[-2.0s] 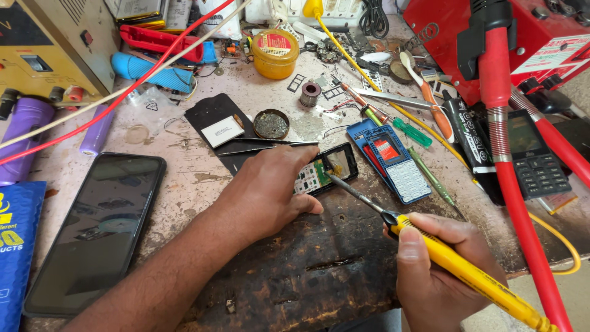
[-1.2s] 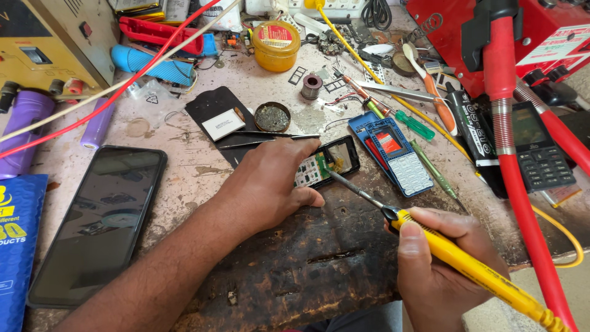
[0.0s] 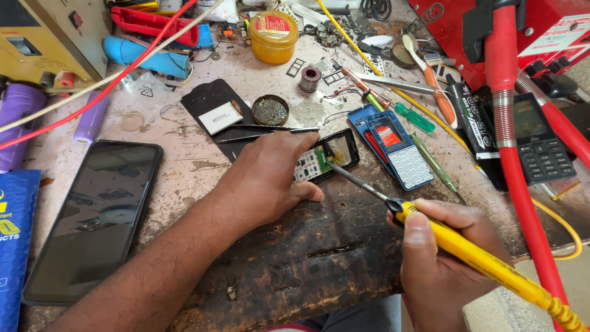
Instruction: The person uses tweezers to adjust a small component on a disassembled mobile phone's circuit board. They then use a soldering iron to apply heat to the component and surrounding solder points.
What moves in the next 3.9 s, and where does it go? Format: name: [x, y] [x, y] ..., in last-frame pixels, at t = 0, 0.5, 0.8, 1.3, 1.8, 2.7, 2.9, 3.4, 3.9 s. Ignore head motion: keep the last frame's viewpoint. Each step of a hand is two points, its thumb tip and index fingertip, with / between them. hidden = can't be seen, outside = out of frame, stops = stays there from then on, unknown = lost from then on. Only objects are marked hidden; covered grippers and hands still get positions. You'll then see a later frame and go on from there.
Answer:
yellow soldering iron: [446, 239] [449, 237] [451, 234] [451, 232] [453, 231] stops
right hand: [418, 216]/[425, 214] [421, 213]/[426, 214] [423, 211]/[428, 212] [425, 210]/[428, 209] [428, 209]/[431, 208] stops

